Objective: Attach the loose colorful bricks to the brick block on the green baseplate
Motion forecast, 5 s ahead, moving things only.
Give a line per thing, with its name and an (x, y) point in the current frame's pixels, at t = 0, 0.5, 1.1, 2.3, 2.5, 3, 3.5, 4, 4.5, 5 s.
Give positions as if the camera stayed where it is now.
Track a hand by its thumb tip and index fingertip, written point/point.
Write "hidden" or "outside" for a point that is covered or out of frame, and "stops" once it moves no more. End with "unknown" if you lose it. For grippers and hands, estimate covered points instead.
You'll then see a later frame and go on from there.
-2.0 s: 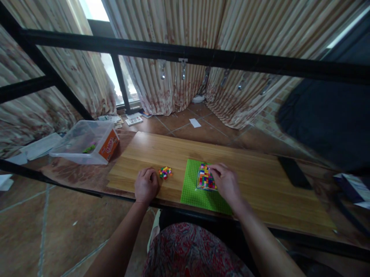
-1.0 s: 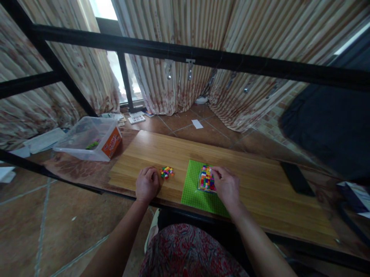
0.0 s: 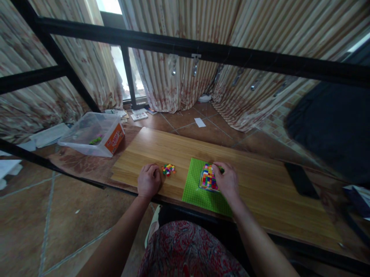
right hand: (214, 165)/(213, 165) (213, 165)/(210, 167) (181, 175)/(177, 174) (219, 171)/(213, 171) (216, 169)/(212, 171) (217, 169)/(215, 170) (217, 165)/(217, 163) (215, 166)/(212, 167) (219, 166)/(214, 165) (178, 171)/(172, 168)

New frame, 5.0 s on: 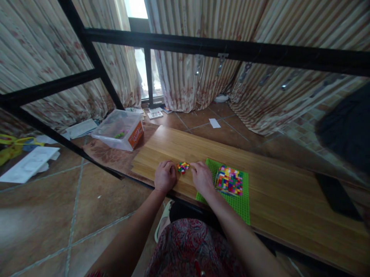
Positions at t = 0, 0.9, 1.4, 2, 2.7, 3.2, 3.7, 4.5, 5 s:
small orange brick: hidden hidden (189, 168) (226, 176) (232, 170) (231, 169) hidden hidden hidden
right hand: (193, 169)/(187, 166) (188, 166)/(182, 166) (190, 167)/(187, 168) (227, 177)/(222, 177) (232, 169)/(232, 168) (231, 170)/(232, 167) (245, 171)/(243, 168) (183, 170)/(183, 168) (189, 169)/(185, 169)

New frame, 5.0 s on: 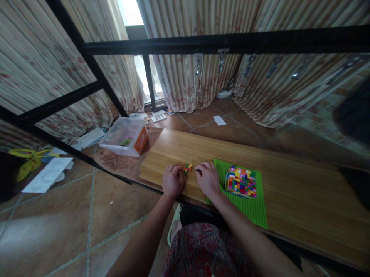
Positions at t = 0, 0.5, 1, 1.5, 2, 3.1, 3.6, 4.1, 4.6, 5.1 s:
small orange brick: hidden hidden (233, 181) (248, 171) (246, 172) hidden hidden hidden hidden hidden
right hand: (196, 171)/(193, 171) (190, 169)/(190, 170) (233, 183)/(228, 178) (252, 173)/(244, 172) (248, 172)/(242, 171) (248, 170)/(245, 167) (246, 169)/(244, 168) (258, 167)/(252, 166) (200, 172)/(194, 170) (183, 171)/(183, 170)

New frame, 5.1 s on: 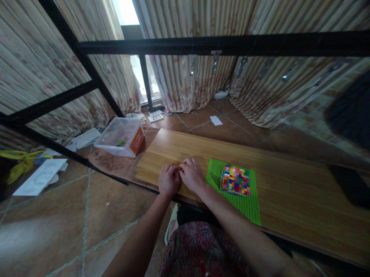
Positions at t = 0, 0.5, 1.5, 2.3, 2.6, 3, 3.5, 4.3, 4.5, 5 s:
small red-orange brick: hidden hidden (216, 172) (255, 176) (247, 171) (245, 170) (248, 171) hidden hidden hidden
right hand: (180, 170)/(179, 170) (181, 169)/(181, 170) (216, 174)/(216, 174) (256, 177)/(251, 176) (250, 172)/(244, 172) (247, 171)/(243, 172) (250, 171)/(248, 172) (243, 169)/(241, 168) (243, 169)/(240, 168) (250, 172)/(244, 170)

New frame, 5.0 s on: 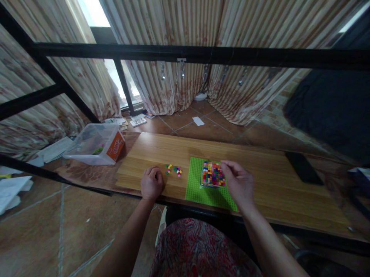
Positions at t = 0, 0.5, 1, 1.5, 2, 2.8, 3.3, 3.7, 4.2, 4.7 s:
small pink brick: (179, 175) (191, 175) (204, 175) (220, 174) (221, 166) hidden hidden hidden hidden hidden
right hand: (222, 166)/(218, 164) (178, 176)/(180, 175) (180, 180)/(178, 182) (220, 176)/(217, 174) (222, 167)/(220, 167) (224, 164)/(222, 163) (221, 165)/(219, 164) (220, 165)/(219, 164) (222, 163)/(218, 162) (178, 177)/(172, 177)

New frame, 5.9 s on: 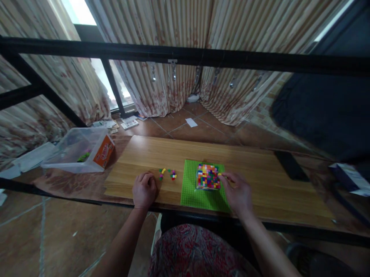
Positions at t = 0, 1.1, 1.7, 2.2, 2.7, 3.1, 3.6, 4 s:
small yellow brick: (220, 175) (218, 167) (217, 167) hidden hidden hidden hidden hidden
small purple brick: hidden hidden hidden hidden hidden hidden (181, 187) (202, 170)
right hand: (219, 176)/(218, 177) (220, 167)/(216, 167) (218, 166)/(215, 168) (229, 165)/(223, 165) (178, 182)/(172, 183) (174, 180)/(170, 183) (183, 187)/(178, 190) (205, 172)/(200, 172)

